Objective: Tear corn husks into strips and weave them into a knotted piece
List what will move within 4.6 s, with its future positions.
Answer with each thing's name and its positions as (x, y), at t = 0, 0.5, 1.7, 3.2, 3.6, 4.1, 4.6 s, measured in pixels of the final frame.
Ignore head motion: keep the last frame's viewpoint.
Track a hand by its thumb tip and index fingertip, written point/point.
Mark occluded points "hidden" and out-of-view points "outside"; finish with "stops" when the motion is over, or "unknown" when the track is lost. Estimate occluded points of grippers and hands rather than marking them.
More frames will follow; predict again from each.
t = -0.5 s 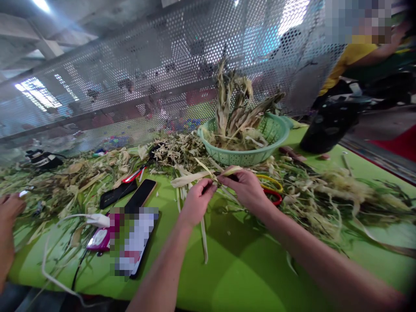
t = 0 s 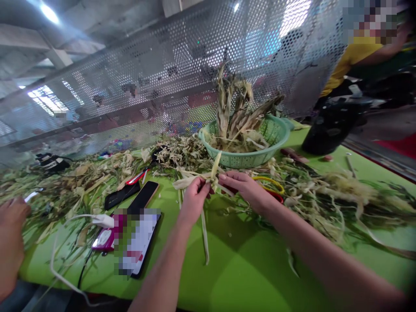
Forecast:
knotted corn husk strip piece: (214, 180) (211, 180) (220, 180) (217, 183) (219, 177) stops
left hand: (212, 183)/(212, 186) (209, 181)/(206, 190) (218, 187)/(219, 187) (211, 186)/(211, 185) (214, 185)/(215, 185) (220, 190)/(223, 196) (220, 187)/(223, 200)
right hand: (218, 176)/(224, 188) (215, 189)/(218, 194) (225, 172)/(225, 172) (216, 185)/(223, 189) (219, 178)/(221, 180) (219, 180)/(221, 183) (222, 176)/(224, 178)

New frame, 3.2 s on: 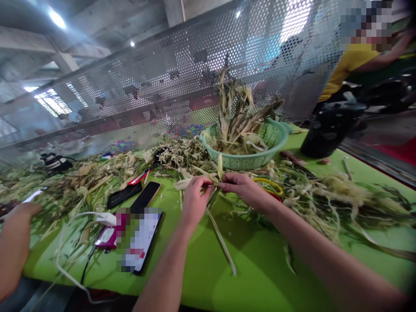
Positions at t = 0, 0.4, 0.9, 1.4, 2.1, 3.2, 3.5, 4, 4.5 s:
knotted corn husk strip piece: (218, 183) (220, 178) (223, 180) (221, 177) (239, 205) (234, 202) (234, 202) (240, 203) (236, 211)
left hand: (212, 186)/(211, 185) (215, 186)/(216, 186) (221, 190)/(223, 196) (221, 187)/(223, 200) (195, 227)/(195, 221) (191, 224)/(193, 221) (192, 225)/(193, 221) (192, 224)/(193, 221) (188, 221)/(191, 217)
right hand: (217, 185)/(223, 190) (220, 178)/(221, 181) (220, 180)/(222, 183) (223, 177)/(224, 179) (231, 210)/(239, 212) (230, 202)/(242, 206) (231, 202)/(240, 205) (234, 205)/(242, 207) (233, 214)/(235, 212)

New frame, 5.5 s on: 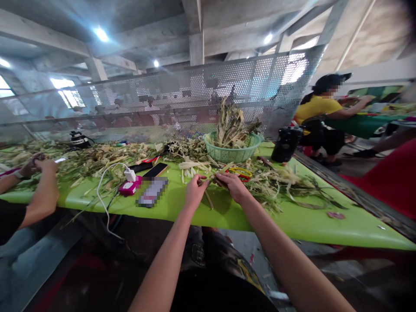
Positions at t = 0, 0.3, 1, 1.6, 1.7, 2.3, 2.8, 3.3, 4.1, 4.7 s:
knotted corn husk strip piece: (212, 178) (210, 180) (213, 178) (213, 182) (213, 183) (211, 186) (213, 184) (213, 182) (216, 184) (214, 186)
left hand: (208, 181)/(206, 180) (205, 182)/(203, 183) (212, 183)/(215, 177) (213, 185)/(209, 189) (212, 186)/(209, 190) (210, 192)/(208, 195) (211, 191)/(212, 188) (213, 188)/(215, 182) (214, 190)/(210, 194) (210, 190)/(209, 192)
right hand: (216, 174)/(216, 181) (213, 178)/(213, 181) (214, 177)/(214, 179) (212, 182)/(211, 182) (212, 182)/(210, 183) (212, 186)/(211, 187) (212, 183)/(212, 183) (214, 180)/(215, 179) (213, 186)/(214, 185) (212, 187)/(212, 185)

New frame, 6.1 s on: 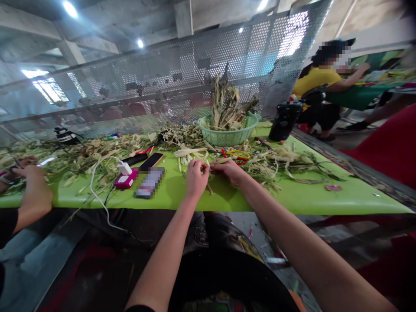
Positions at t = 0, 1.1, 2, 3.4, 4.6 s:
left hand: (206, 167)/(207, 169) (218, 167)/(211, 163) (207, 158)/(207, 163) (206, 162)/(206, 159) (208, 169)/(197, 154)

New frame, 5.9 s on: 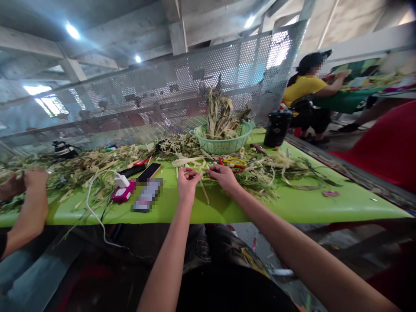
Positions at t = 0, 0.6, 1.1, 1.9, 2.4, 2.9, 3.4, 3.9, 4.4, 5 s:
left hand: (201, 173)/(191, 171) (202, 171)/(193, 166) (201, 176)/(204, 163) (202, 177)/(200, 176) (204, 181)/(207, 176) (202, 180)/(203, 176) (204, 176)/(203, 175) (205, 178)/(207, 174) (200, 172)/(200, 172) (196, 171)/(197, 172)

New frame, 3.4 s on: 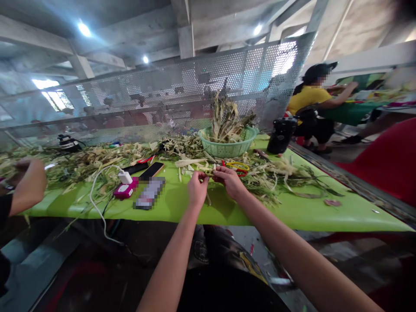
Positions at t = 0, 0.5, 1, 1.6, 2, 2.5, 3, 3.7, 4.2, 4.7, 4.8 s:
left hand: (207, 177)/(206, 177) (207, 180)/(210, 175) (203, 173)/(203, 173) (199, 172)/(200, 173) (201, 172)/(201, 171) (207, 171)/(207, 173) (206, 166)/(204, 167) (208, 173)/(207, 174) (203, 171)/(203, 177) (201, 171)/(201, 173) (201, 171)/(202, 173)
right hand: (213, 171)/(215, 173) (210, 173)/(212, 171) (208, 176)/(210, 172) (207, 175)/(209, 176) (208, 176)/(211, 177) (206, 178)/(208, 181) (208, 174)/(214, 180) (213, 170)/(210, 170) (210, 173)/(213, 179) (215, 169)/(218, 175) (212, 172)/(214, 174)

